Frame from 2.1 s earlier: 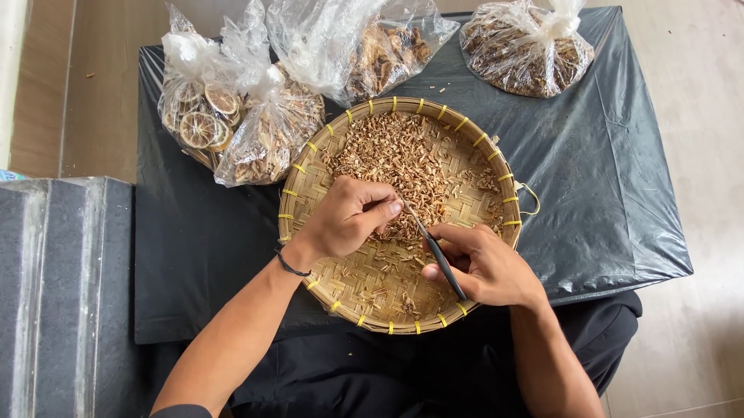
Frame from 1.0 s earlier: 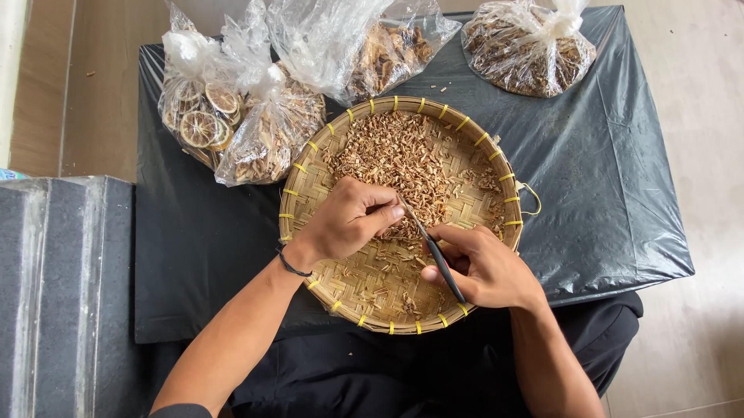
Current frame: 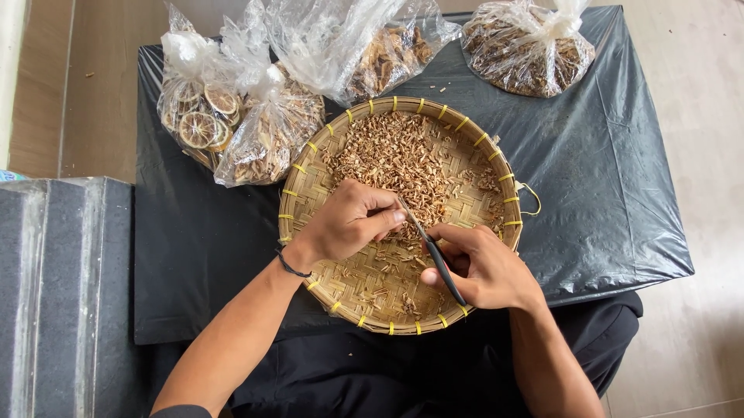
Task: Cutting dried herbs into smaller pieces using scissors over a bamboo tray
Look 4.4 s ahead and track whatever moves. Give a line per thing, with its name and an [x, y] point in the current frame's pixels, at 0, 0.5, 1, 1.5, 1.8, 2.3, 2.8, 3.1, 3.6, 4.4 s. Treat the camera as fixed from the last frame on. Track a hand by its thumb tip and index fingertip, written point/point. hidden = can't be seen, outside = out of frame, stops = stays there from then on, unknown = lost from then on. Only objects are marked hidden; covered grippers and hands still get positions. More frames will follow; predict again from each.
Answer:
right hand: [423, 274]/[420, 257] [421, 271]/[417, 257] [421, 270]/[416, 254] [423, 265]/[416, 248] [421, 271]/[414, 239] [430, 269]/[413, 231] [427, 266]/[415, 243] stops

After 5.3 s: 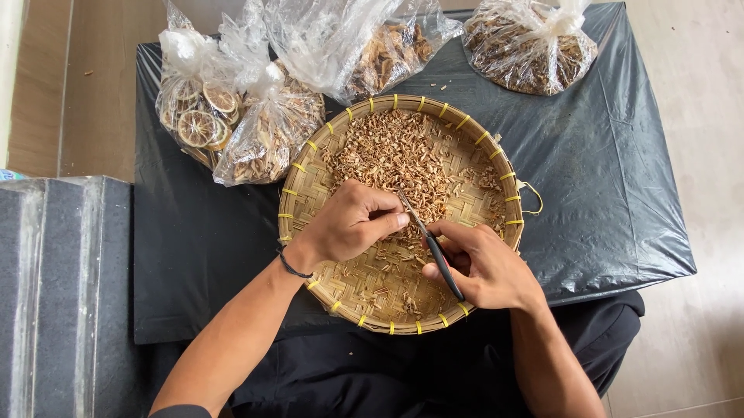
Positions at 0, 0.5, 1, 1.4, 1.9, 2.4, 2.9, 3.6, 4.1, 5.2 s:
black-handled scissors: [431, 243] [430, 240] [447, 224] [453, 222] [452, 227] [444, 227] [431, 238] stops
dried herb strips: [403, 211] [401, 206] [418, 220] [423, 239] [419, 239] [399, 198] [403, 196] [402, 208] [403, 214] [401, 204]
left hand: [398, 214]/[384, 238] [395, 210]/[386, 235] [409, 218]/[414, 238] [417, 243]/[422, 251] [415, 238]/[423, 238] [396, 204]/[396, 213] [395, 195]/[399, 210] [399, 208]/[394, 223] [400, 221]/[396, 234] [397, 205]/[397, 217]
right hand: [426, 267]/[417, 248] [427, 261]/[416, 246] [429, 253]/[428, 224] [430, 248]/[431, 220] [426, 250]/[430, 221] [426, 255]/[424, 223] [419, 264]/[415, 234] [416, 263]/[414, 240] [411, 272]/[416, 239] [418, 270]/[419, 243]

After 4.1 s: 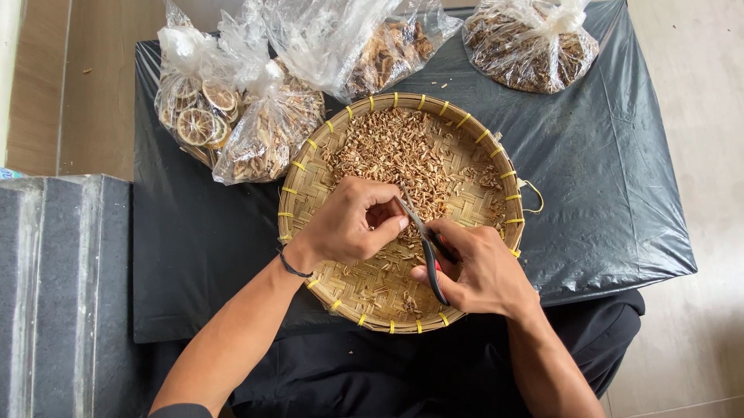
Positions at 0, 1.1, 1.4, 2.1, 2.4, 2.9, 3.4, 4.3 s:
left hand: [400, 220]/[397, 233] [397, 204]/[398, 216] [400, 206]/[400, 218] [401, 206]/[401, 223] [399, 206]/[397, 223] [398, 216]/[396, 233] [396, 212]/[397, 226] [400, 211]/[401, 223]

